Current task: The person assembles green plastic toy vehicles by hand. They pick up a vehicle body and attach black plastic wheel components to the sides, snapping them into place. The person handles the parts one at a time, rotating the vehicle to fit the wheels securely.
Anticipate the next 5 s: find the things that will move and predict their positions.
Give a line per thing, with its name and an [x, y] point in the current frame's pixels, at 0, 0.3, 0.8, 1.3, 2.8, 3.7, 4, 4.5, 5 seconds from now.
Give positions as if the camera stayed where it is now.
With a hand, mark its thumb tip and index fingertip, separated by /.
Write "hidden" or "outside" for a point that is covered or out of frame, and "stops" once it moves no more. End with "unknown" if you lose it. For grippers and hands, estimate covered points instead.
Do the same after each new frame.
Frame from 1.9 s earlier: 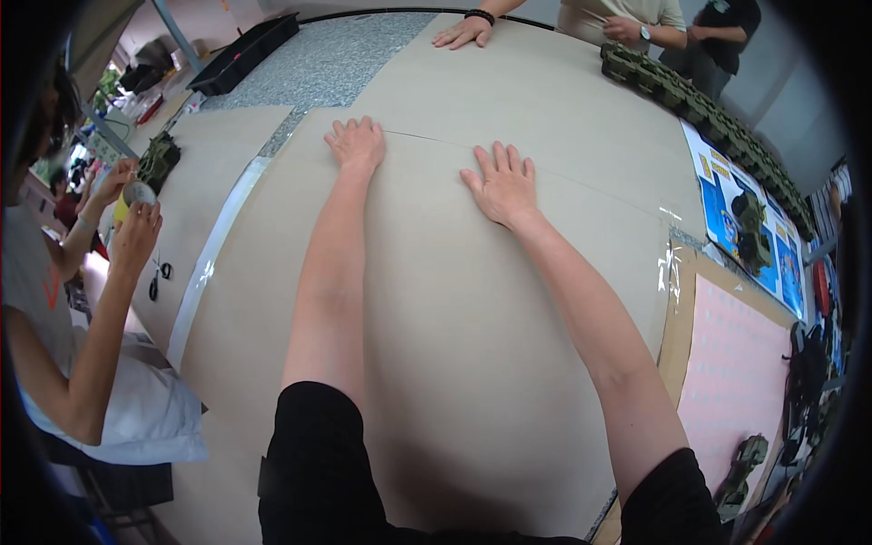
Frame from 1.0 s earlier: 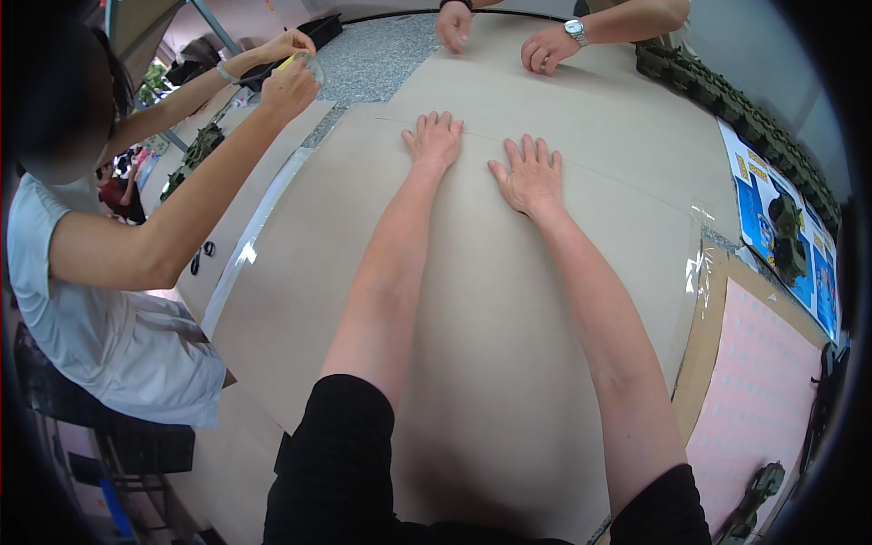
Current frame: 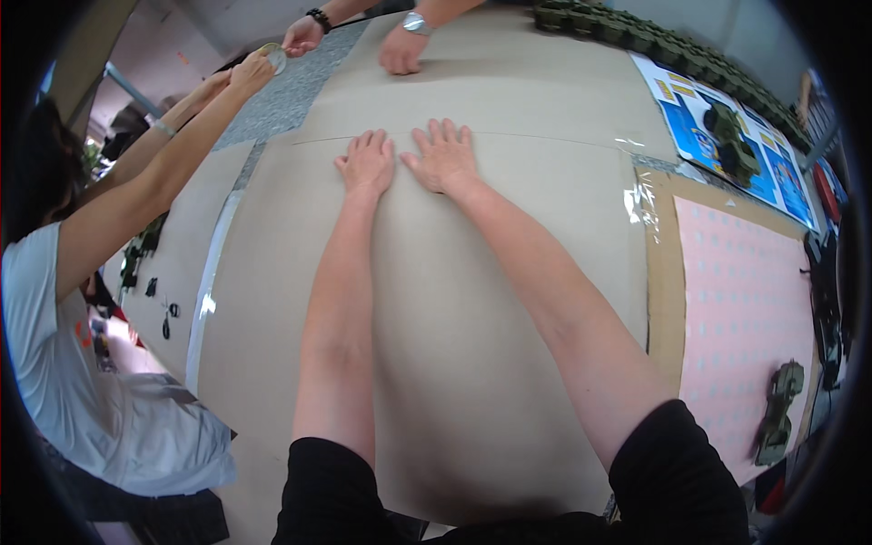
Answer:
right hand: [405, 154]/[418, 128] [425, 161]/[432, 132] [570, 376]/[579, 329] [565, 376]/[579, 329] unknown

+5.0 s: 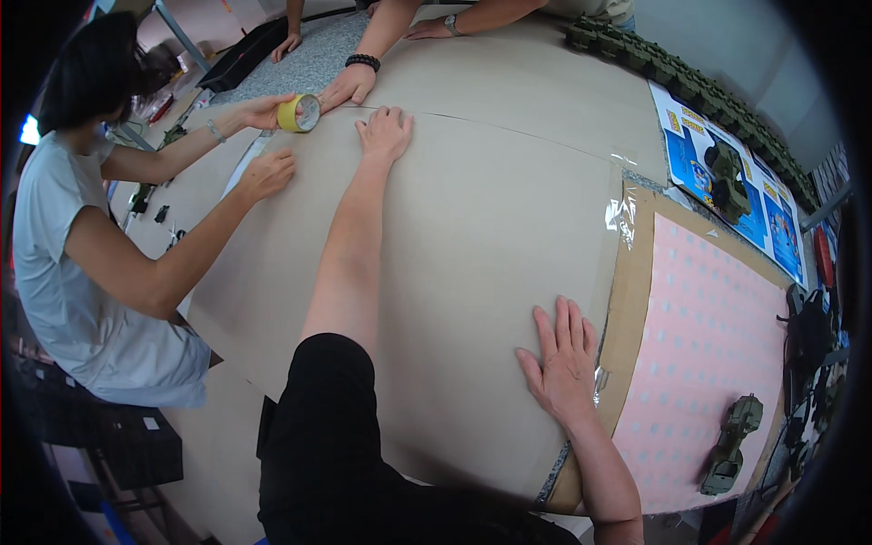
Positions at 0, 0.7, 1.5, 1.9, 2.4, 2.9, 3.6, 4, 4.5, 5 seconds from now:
green toy vehicle body: [730, 444] [730, 444] [731, 427] [711, 396] [668, 383] [584, 317] [566, 330] [583, 349] [596, 360] [600, 367]
left hand: [407, 119]/[397, 113] [481, 246]/[464, 230] [511, 521]/[523, 514] [581, 474]/[592, 460] [629, 357]/[629, 322] [578, 296]/[596, 287] [584, 311]/[602, 299] [598, 336]/[609, 302] [609, 345]/[620, 306] [607, 356]/[625, 313]

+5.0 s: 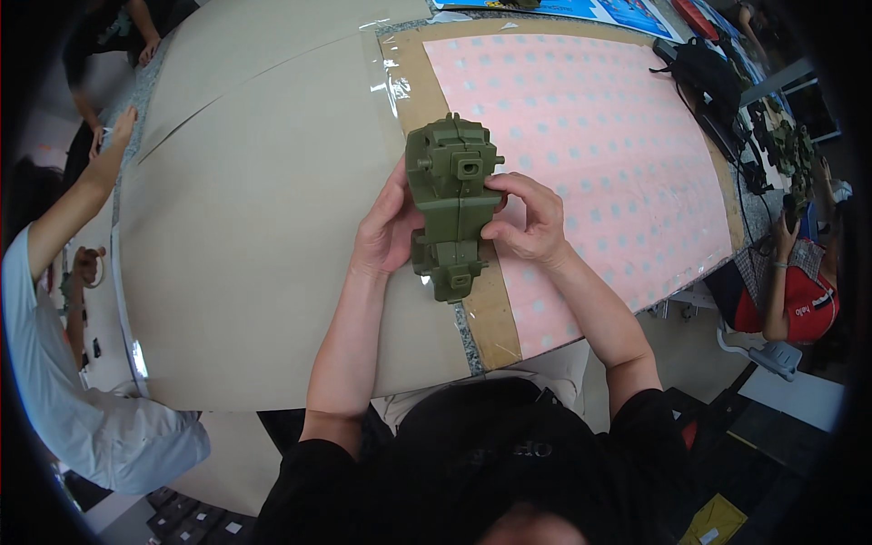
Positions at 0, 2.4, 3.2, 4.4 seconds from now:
green toy vehicle body: [452, 204] [560, 102] [546, 118] [520, 134]
left hand: [406, 188]/[424, 141] [328, 391]/[311, 410] [339, 399]/[314, 405] [271, 462]/[252, 465]
right hand: [479, 229]/[487, 180] [553, 87]/[546, 81] [568, 124]/[557, 119] [550, 135]/[533, 132]

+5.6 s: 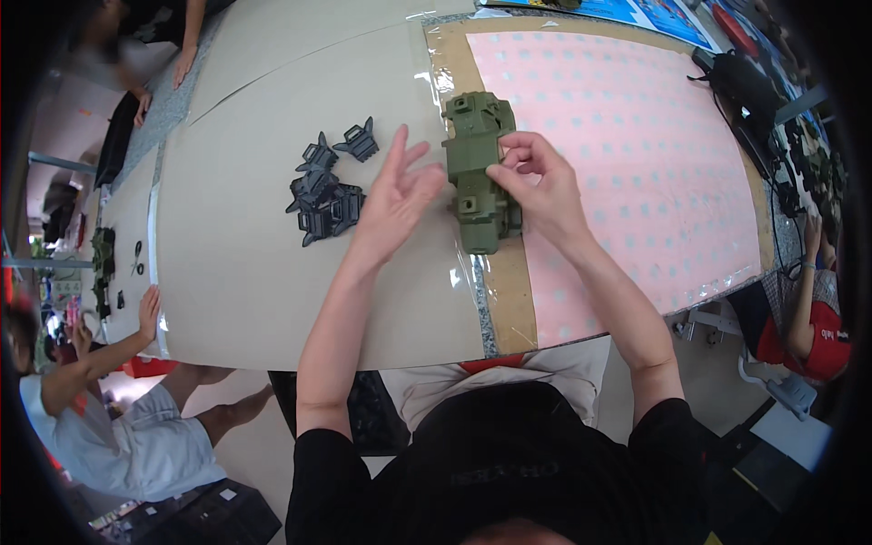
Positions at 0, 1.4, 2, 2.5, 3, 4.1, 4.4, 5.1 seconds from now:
green toy vehicle body: [480, 170] [342, 220] [359, 241] [381, 253] [439, 309] [491, 400] [486, 398] [483, 382]
black plastic bumper piece: [358, 140] [416, 133] [437, 174] [484, 185] [548, 279] [566, 393] [554, 387] [545, 380]
left hand: [439, 175]/[404, 129] [276, 201]/[341, 154] [297, 231]/[358, 151] [344, 197]/[410, 165] [394, 259]/[455, 244] [478, 348]/[501, 323] [484, 452]/[472, 333] [503, 409]/[477, 346]
right hand: [496, 167]/[506, 148] [412, 148]/[418, 128] [433, 180]/[429, 168] [479, 180]/[472, 144] [548, 255]/[541, 225] [550, 400]/[490, 370] [534, 394]/[488, 353] [530, 390]/[486, 345]

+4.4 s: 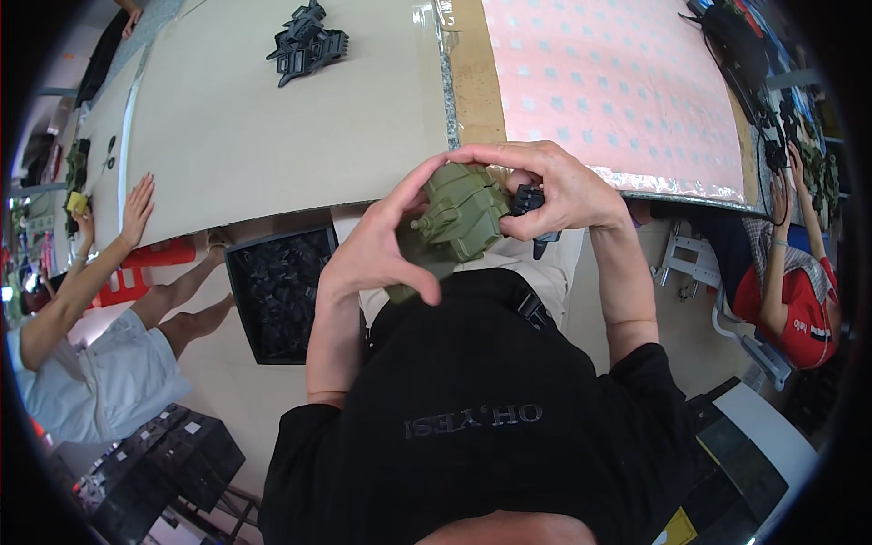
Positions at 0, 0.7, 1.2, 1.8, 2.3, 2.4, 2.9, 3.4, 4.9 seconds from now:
green toy vehicle body: [452, 221] [450, 202] [420, 190] [424, 205] [436, 223] [434, 223] [400, 227] [441, 227] [435, 244]
black plastic bumper piece: [533, 211] [522, 201] [503, 180] [505, 139] [515, 110] [505, 114] [466, 152] [492, 154] [472, 165]
left hand: [449, 289]/[440, 154] [472, 246]/[444, 153] [444, 234]/[396, 136] [426, 252]/[402, 146] [416, 255]/[430, 166] [410, 256]/[436, 164] [319, 238]/[431, 162] [414, 254]/[445, 165] [416, 195]/[454, 189]
right hand: [509, 224]/[457, 162] [504, 221]/[455, 151] [484, 185]/[457, 139] [521, 112]/[491, 98] [539, 108]/[511, 92] [531, 114]/[514, 91] [472, 193]/[481, 119] [506, 182]/[489, 124] [492, 243]/[466, 153]

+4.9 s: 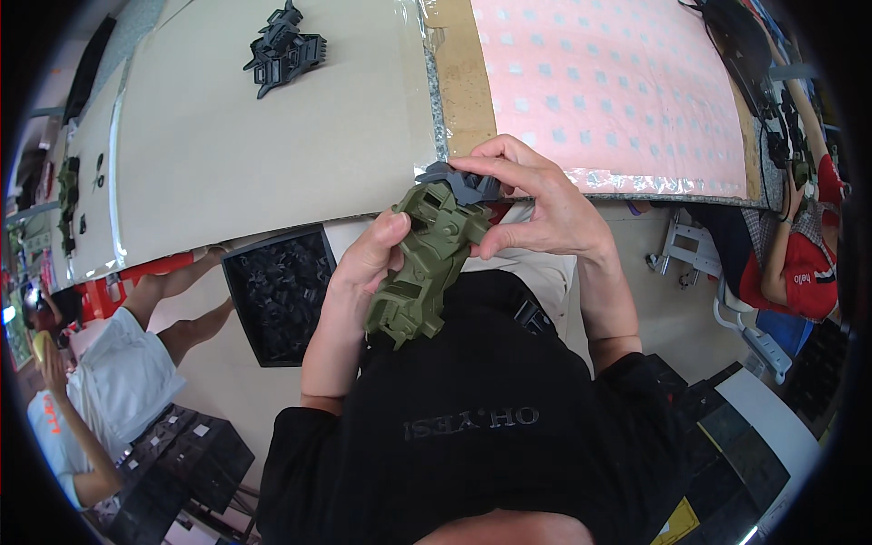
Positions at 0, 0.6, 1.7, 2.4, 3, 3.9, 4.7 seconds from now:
green toy vehicle body: [425, 262] [458, 244] [444, 257] [445, 254] [444, 254] [437, 253] [432, 245]
black plastic bumper piece: [459, 181] [497, 234] [491, 234] [487, 180] [490, 175] [482, 176] [470, 228]
left hand: [401, 216]/[443, 199] [469, 287]/[461, 195] [459, 287]/[468, 198] [457, 240]/[451, 180] [449, 208]/[456, 181] [435, 193]/[457, 183] [448, 290]/[447, 183]
right hand: [482, 265]/[453, 168] [475, 172]/[482, 206] [463, 193]/[474, 185] [511, 168]/[482, 168] [510, 159]/[485, 161] [497, 162]/[476, 164] [486, 256]/[474, 215]

